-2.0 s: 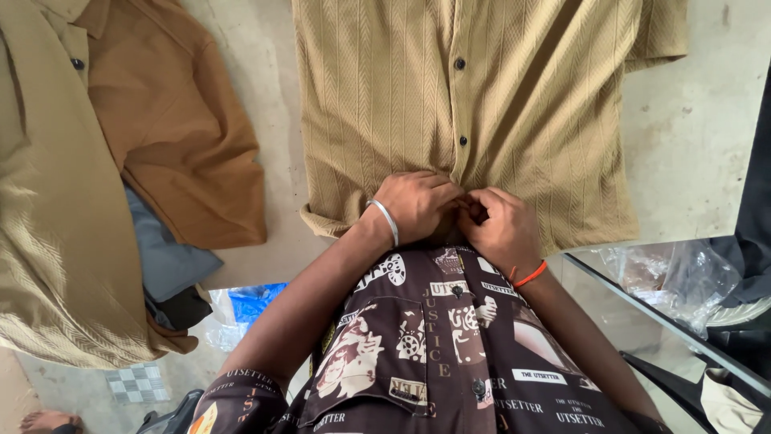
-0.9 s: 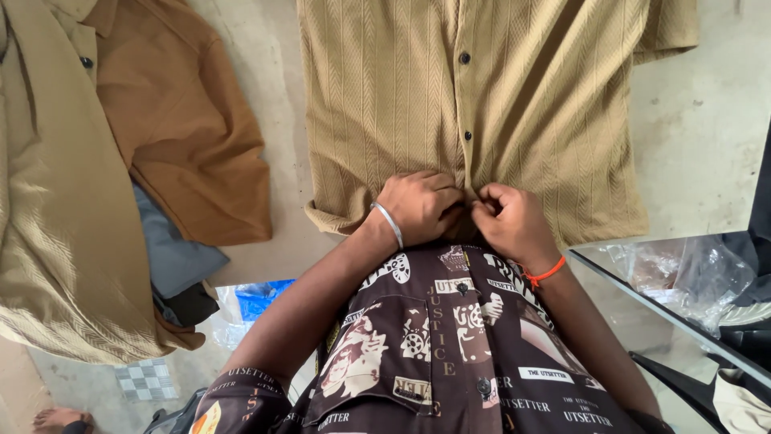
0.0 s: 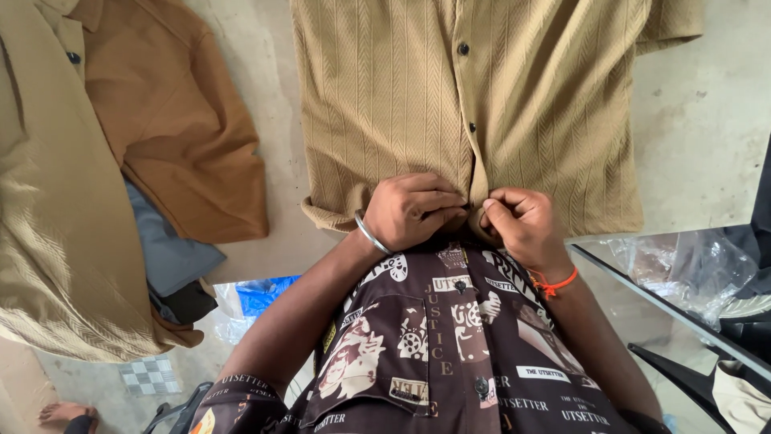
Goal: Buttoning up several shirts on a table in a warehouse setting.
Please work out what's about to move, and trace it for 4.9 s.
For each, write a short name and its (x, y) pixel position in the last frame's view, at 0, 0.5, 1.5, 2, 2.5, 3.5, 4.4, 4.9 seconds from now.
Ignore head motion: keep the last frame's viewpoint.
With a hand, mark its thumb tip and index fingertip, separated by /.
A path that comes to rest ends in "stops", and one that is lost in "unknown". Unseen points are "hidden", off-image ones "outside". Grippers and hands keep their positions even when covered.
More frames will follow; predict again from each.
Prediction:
left hand: (460, 214)/(459, 202) (458, 211)/(457, 199) (450, 209)/(460, 186) (455, 212)/(463, 191) (451, 221)/(468, 209) (446, 215)/(459, 203) (448, 218)/(451, 206) (372, 234)/(383, 201)
right hand: (487, 203)/(482, 209) (482, 206)/(477, 213) (470, 211)/(474, 197) (478, 201)/(476, 198) (476, 204)/(469, 206) (473, 212)/(474, 204) (481, 198)/(478, 203) (444, 233)/(449, 205)

